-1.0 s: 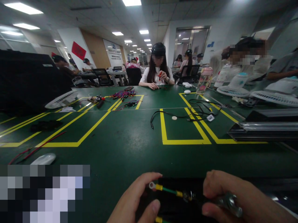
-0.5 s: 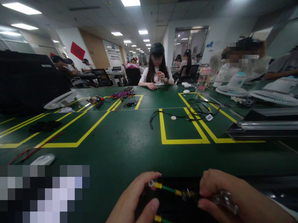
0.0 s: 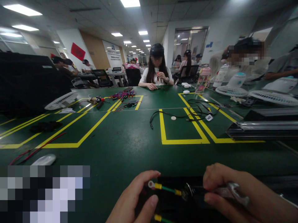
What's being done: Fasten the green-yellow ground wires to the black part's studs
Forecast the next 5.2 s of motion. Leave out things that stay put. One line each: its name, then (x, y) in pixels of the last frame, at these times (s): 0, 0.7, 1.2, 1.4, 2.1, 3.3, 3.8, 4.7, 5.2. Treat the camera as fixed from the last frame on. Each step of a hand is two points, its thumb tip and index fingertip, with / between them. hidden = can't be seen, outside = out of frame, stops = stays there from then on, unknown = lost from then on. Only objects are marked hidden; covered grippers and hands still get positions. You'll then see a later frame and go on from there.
silver combination wrench: (213, 191) (205, 189) (214, 174) (216, 173) (207, 195) (208, 195) (206, 196) (206, 199) (207, 193)
right hand: (204, 194)/(208, 196) (202, 195)/(203, 196) (209, 179)/(214, 184) (213, 178)/(216, 180) (203, 197)/(206, 202) (205, 195)/(209, 201) (202, 196)/(204, 202) (199, 200)/(202, 205) (207, 193)/(204, 200)

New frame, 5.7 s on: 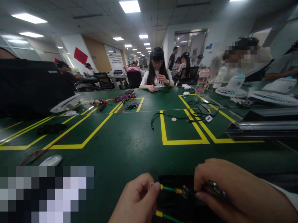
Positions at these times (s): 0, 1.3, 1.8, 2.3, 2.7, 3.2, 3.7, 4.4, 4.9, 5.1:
silver combination wrench: (203, 189) (210, 189) (195, 181) (188, 183) (189, 186) (205, 180) (206, 194) (206, 197) (201, 185) (198, 188)
right hand: (205, 192)/(199, 195) (203, 186)/(208, 192) (189, 180)/(196, 192) (185, 185)/(191, 193) (188, 185)/(189, 192) (196, 183)/(200, 190) (207, 198)/(204, 201) (205, 197)/(202, 203) (192, 185)/(197, 191) (189, 185)/(193, 191)

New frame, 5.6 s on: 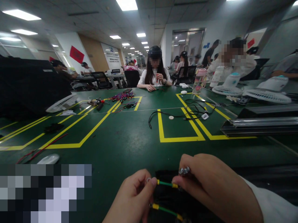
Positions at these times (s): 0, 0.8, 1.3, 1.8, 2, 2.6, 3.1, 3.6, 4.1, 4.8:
silver combination wrench: (183, 173) (185, 183) (198, 184) (197, 187) (197, 187) (201, 177) (194, 177) (192, 177) (192, 179) (197, 169)
right hand: (178, 176)/(185, 181) (182, 181)/(184, 187) (197, 185)/(196, 188) (197, 190)/(193, 193) (197, 190)/(193, 193) (194, 181)/(196, 183) (185, 178)/(189, 182) (183, 179)/(189, 184) (184, 181)/(188, 185) (179, 164)/(190, 171)

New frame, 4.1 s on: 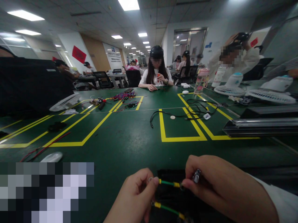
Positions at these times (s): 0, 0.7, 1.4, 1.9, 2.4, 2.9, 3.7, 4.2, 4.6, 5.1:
silver combination wrench: (194, 178) (200, 168) (188, 169) (188, 172) (189, 180) (203, 178) (203, 183) (210, 165) (205, 170) (202, 182)
right hand: (187, 180)/(191, 184) (182, 163)/(193, 170) (181, 168)/(191, 178) (181, 172)/(191, 181) (187, 178)/(191, 185) (203, 175)/(202, 183) (202, 183)/(202, 192) (207, 161)/(201, 164) (193, 169)/(201, 172) (195, 182)/(198, 184)

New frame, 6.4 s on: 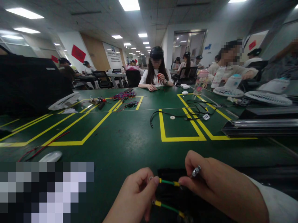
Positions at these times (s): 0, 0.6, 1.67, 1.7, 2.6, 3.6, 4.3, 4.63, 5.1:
silver combination wrench: (193, 174) (193, 181) (202, 179) (202, 179) (203, 186) (188, 171) (185, 174) (187, 178) (198, 173)
right hand: (186, 176)/(191, 179) (186, 180)/(190, 183) (198, 181)/(199, 182) (197, 181)/(199, 182) (199, 190)/(202, 193) (182, 172)/(188, 179) (181, 175)/(186, 181) (183, 178)/(186, 184) (189, 173)/(194, 180)

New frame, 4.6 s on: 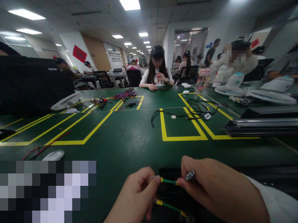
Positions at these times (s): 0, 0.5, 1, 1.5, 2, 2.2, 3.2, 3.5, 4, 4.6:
silver combination wrench: (189, 177) (200, 173) (198, 181) (199, 181) (195, 171) (191, 169) (194, 181) (197, 167) (188, 167) (186, 171)
right hand: (184, 178)/(188, 183) (191, 172)/(196, 179) (194, 182)/(196, 187) (195, 181)/(196, 188) (186, 171)/(195, 178) (183, 170)/(192, 176) (187, 182)/(192, 187) (187, 166)/(199, 175) (181, 167)/(191, 174) (182, 171)/(188, 178)

